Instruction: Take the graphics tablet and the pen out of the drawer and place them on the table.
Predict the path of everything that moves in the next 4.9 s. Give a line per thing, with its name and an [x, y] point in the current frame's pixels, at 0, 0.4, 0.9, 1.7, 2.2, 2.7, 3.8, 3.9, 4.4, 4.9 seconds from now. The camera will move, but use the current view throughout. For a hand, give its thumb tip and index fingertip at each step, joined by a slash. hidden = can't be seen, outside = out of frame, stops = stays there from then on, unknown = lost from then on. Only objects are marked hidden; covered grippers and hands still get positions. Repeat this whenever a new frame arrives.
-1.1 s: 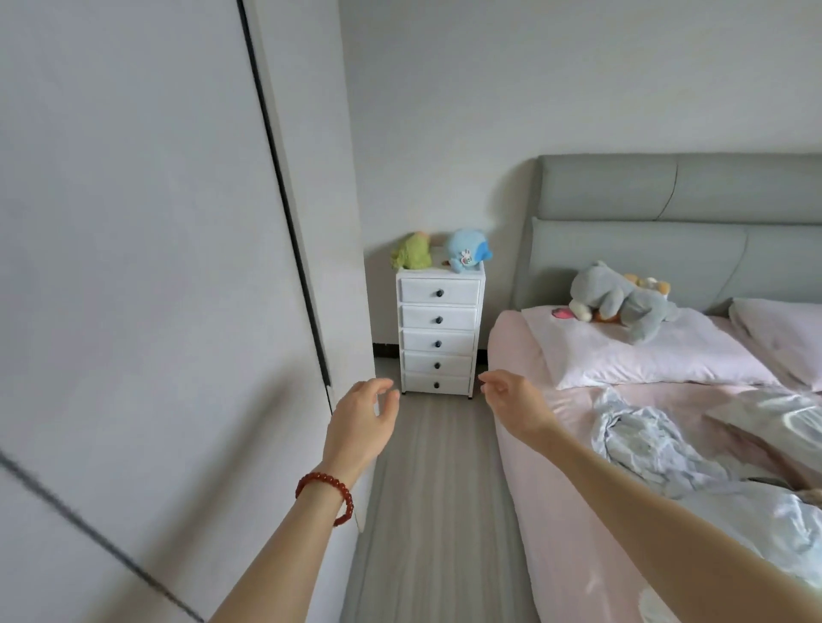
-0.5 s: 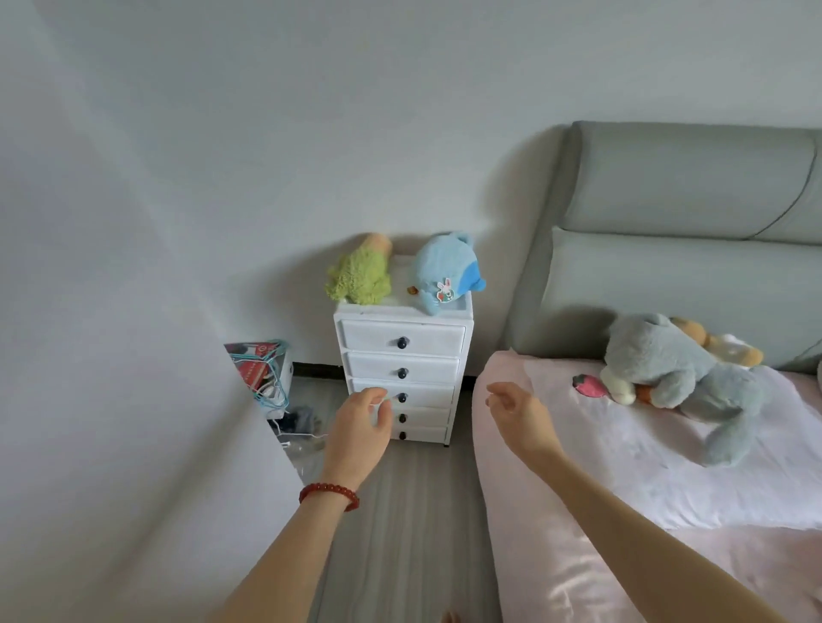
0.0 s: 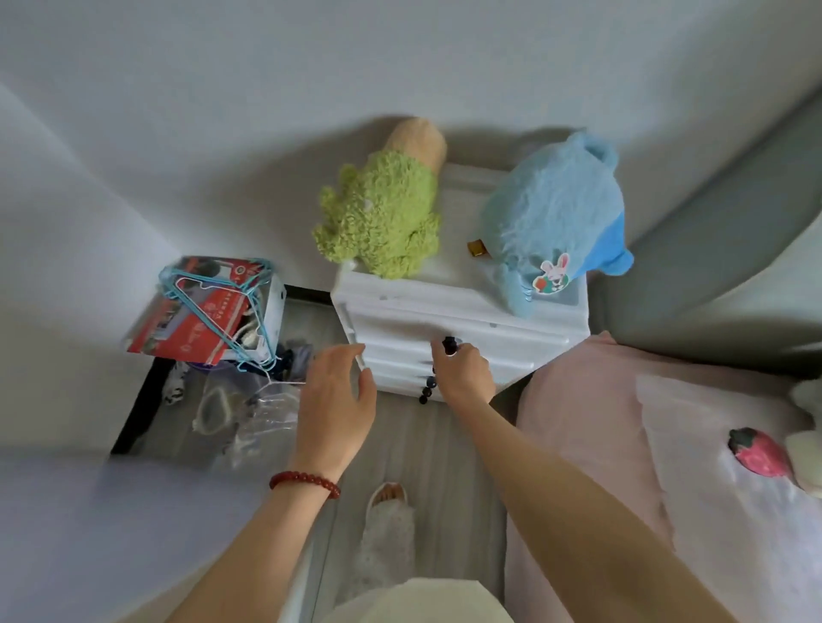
white plastic drawer with black knob: [452, 338] [450, 348] [450, 356] [446, 389] [446, 389] [446, 389] [448, 390] [449, 392] [456, 330] [452, 327]
purple patterned graphics tablet: hidden [420, 322] [420, 322] [420, 322] [421, 362] [434, 391] [321, 243] [324, 229] [331, 201] [390, 209]
black pen: hidden hidden hidden [495, 348] [494, 354] [479, 384] [311, 297] [313, 284] [323, 257] [364, 262]
left hand: [363, 368]/[361, 346] [373, 356]/[372, 327] [390, 391]/[401, 366] [397, 381]/[383, 353] [401, 376]/[370, 347] [411, 408]/[420, 395] [309, 321]/[287, 290] [310, 303]/[289, 274] [318, 282]/[303, 255] [364, 287]/[349, 258]
right hand: [442, 340]/[446, 356] [439, 370]/[440, 390] [467, 396]/[464, 369] [482, 386]/[481, 383] [483, 371]/[486, 383] [490, 418]/[499, 433] [454, 495]/[409, 457] [458, 476]/[401, 454] [451, 363]/[421, 332] [462, 387]/[452, 342]

